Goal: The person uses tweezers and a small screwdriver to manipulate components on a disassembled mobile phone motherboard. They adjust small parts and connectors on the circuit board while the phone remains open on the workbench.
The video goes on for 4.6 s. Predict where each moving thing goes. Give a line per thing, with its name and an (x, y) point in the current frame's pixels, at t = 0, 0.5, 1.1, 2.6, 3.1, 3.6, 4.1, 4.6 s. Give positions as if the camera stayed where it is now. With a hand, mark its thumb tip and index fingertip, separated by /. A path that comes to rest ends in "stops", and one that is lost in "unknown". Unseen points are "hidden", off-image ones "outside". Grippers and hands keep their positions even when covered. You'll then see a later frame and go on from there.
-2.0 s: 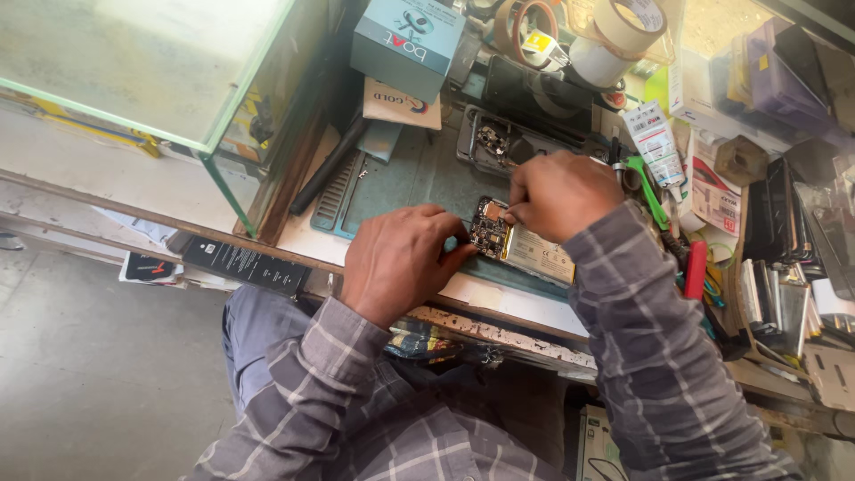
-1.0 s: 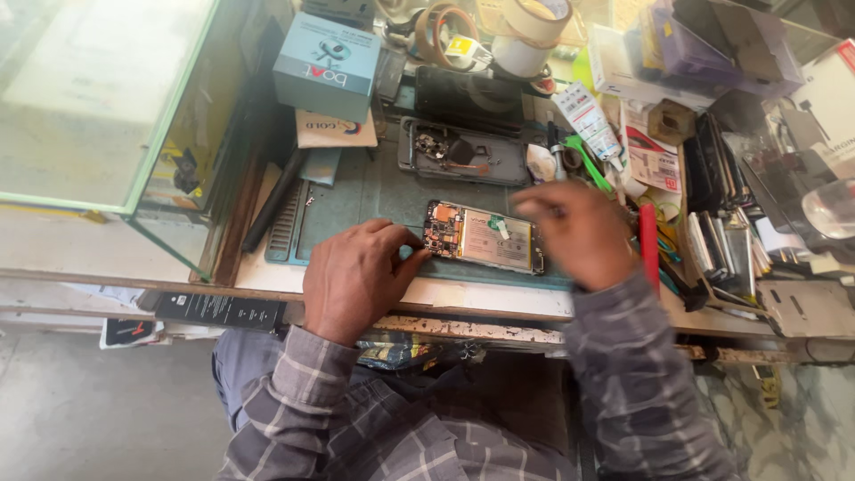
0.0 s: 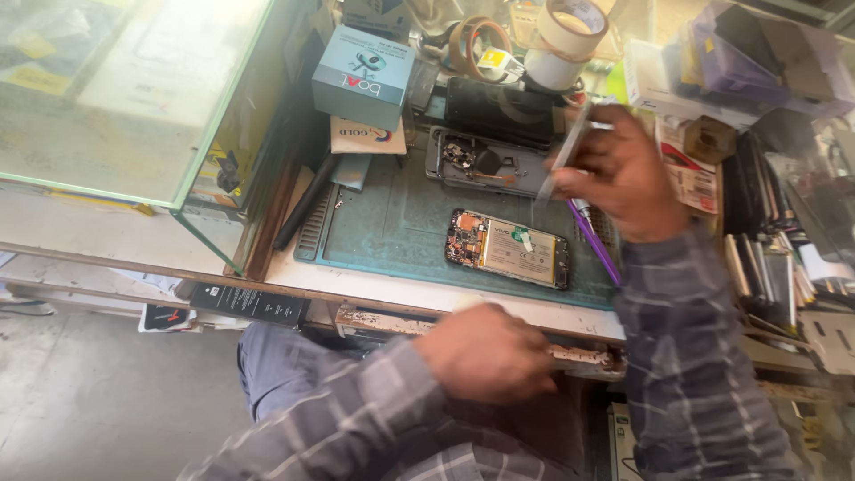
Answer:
metal tweezers: (562, 158) (521, 161) (532, 169) (516, 179) (519, 178) (500, 169) (475, 196) (474, 204)
left hand: (546, 388)/(529, 371) (468, 206)/(448, 201) (457, 199)/(432, 170) (445, 201)/(438, 192) (448, 200)/(439, 192) (439, 201)/(450, 193) (440, 209)/(450, 201) (439, 207)/(443, 201)
right hand: (564, 177)/(578, 121) (510, 185)/(510, 174) (516, 192)/(519, 184) (496, 203)/(494, 196) (499, 195)/(497, 196) (495, 183)/(490, 207) (472, 205)/(465, 210) (464, 217)/(486, 233)

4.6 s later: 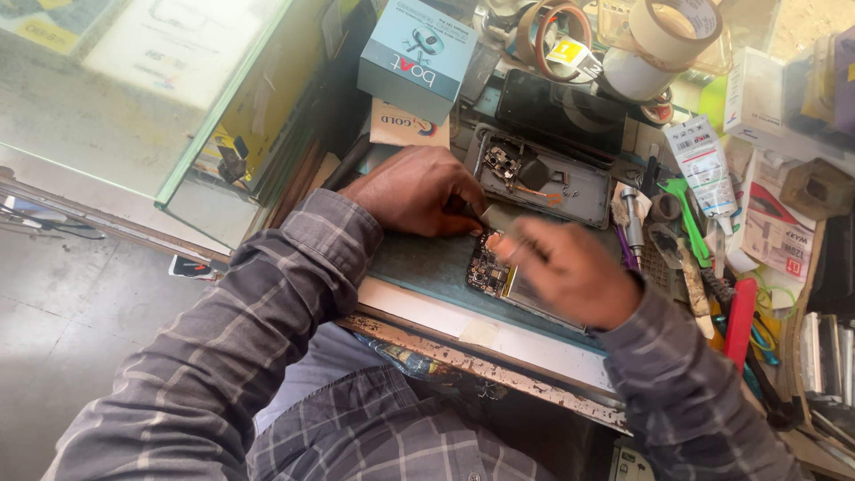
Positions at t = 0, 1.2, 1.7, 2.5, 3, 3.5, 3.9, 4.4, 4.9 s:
metal tweezers: (513, 231) (519, 245) (522, 243) (526, 237) (532, 233) (488, 264) (489, 257) (494, 249) (507, 237)
right hand: (498, 246)/(520, 265) (508, 258)/(519, 239) (513, 259)/(524, 251) (511, 248)/(516, 240) (506, 249)/(510, 248) (476, 277)/(485, 263) (480, 271)/(490, 263) (479, 277)/(494, 274) (492, 253)/(498, 247)

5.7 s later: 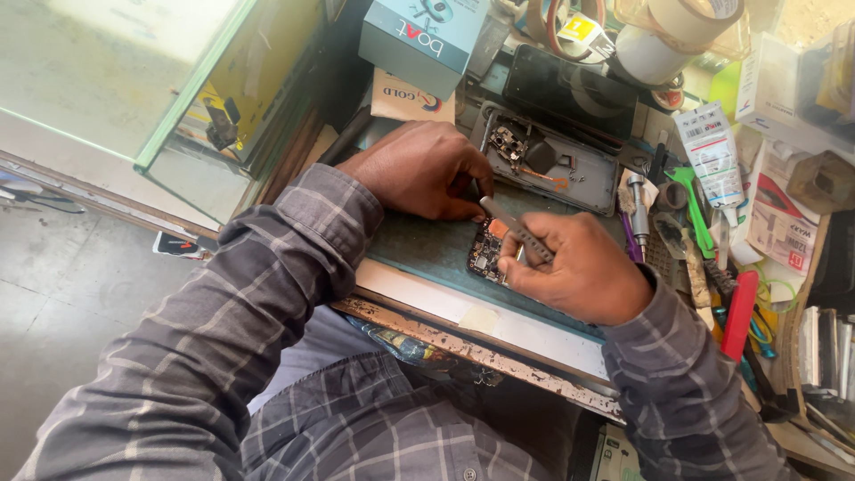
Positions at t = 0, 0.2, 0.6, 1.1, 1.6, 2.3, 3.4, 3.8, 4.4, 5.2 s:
metal tweezers: (517, 230) (546, 210) (541, 250) (549, 220) (556, 192) (546, 205) (543, 208) (542, 205) (553, 218) (560, 226)
tiny copper-colored phone component: hidden hidden (503, 227) (504, 209) (494, 187) (493, 194) stops
left hand: (472, 214)/(483, 194) (480, 210)/(491, 197) (489, 232)/(513, 222) (490, 208)/(507, 199) (482, 187)/(492, 180) (482, 192)/(493, 183) stops
right hand: (505, 269)/(513, 267) (525, 238)/(533, 227) (513, 244)/(523, 238) (603, 199)/(569, 208) (525, 223)/(530, 204) (516, 227)/(519, 218) (510, 232)/(516, 222) (509, 228)/(514, 221) (511, 239)/(510, 224) (512, 249)/(512, 238)

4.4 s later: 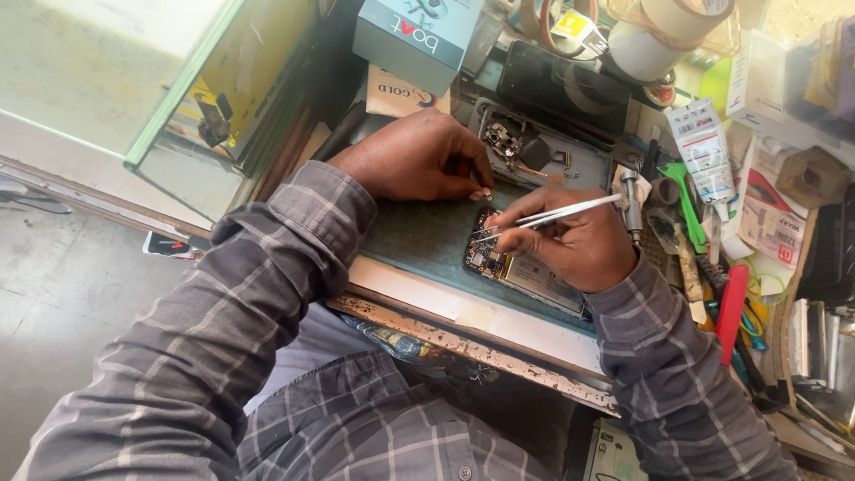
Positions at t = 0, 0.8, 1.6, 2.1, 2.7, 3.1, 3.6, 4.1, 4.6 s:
metal tweezers: (548, 216) (555, 224) (555, 228) (579, 211) (574, 204) (573, 204) (556, 220) (551, 224) (550, 225)
left hand: (475, 191)/(488, 182) (478, 192)/(488, 185) (475, 193)/(485, 185) (472, 194)/(477, 186) (468, 199)/(469, 190) (461, 204)/(470, 190) stops
right hand: (505, 239)/(505, 223) (506, 248)/(506, 237) (507, 250)/(509, 240) (521, 228)/(529, 220) (525, 224)/(525, 212) (525, 224)/(523, 214) (512, 242)/(509, 228) (505, 245)/(505, 232) (504, 245)/(505, 234)

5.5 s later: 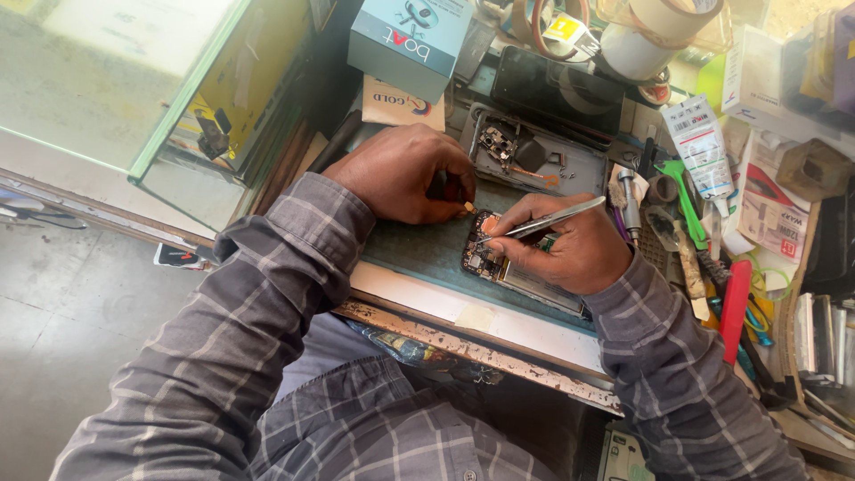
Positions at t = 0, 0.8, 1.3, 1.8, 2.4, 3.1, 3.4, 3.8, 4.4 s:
metal tweezers: (541, 222) (543, 221) (547, 222) (586, 200) (564, 203) (568, 192) (567, 192) (566, 192) (572, 182)
tiny copper-colored phone component: (469, 207) (471, 207) (472, 208) (460, 207) (448, 237) stops
left hand: (455, 212)/(460, 199) (457, 212)/(463, 197) (457, 213)/(466, 200) (454, 212)/(449, 204) (444, 242)/(438, 232) stops
right hand: (498, 246)/(498, 233) (500, 246)/(501, 234) (503, 246)/(502, 233) (539, 216)/(537, 202) (520, 222)/(521, 210) (522, 207)/(521, 202) (522, 210)/(522, 205) (520, 214)/(522, 207) (522, 204)/(521, 201)

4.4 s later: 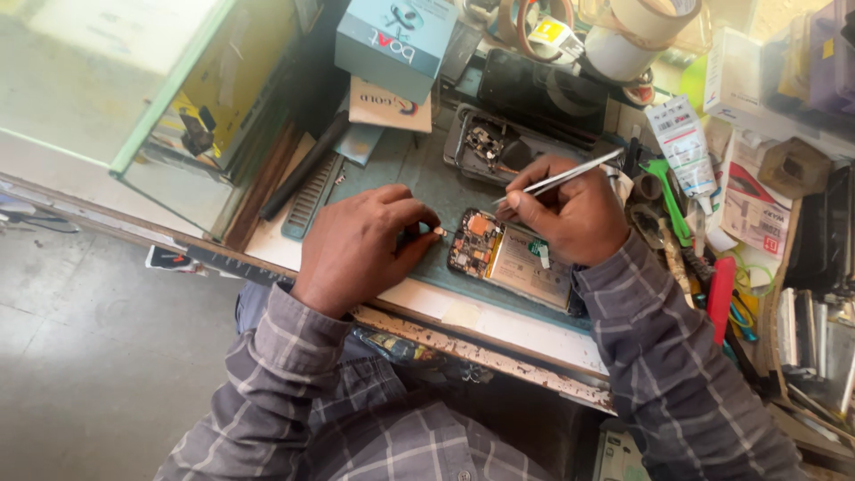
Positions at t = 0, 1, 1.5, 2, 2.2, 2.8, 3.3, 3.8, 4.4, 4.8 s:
metal tweezers: (558, 178) (549, 192) (550, 195) (551, 197) (550, 198) (548, 204) stops
right hand: (511, 200)/(510, 197) (505, 216)/(507, 210) (504, 218)/(505, 211) (505, 223)/(506, 215) (504, 226)/(507, 216) (502, 232)/(502, 221) stops

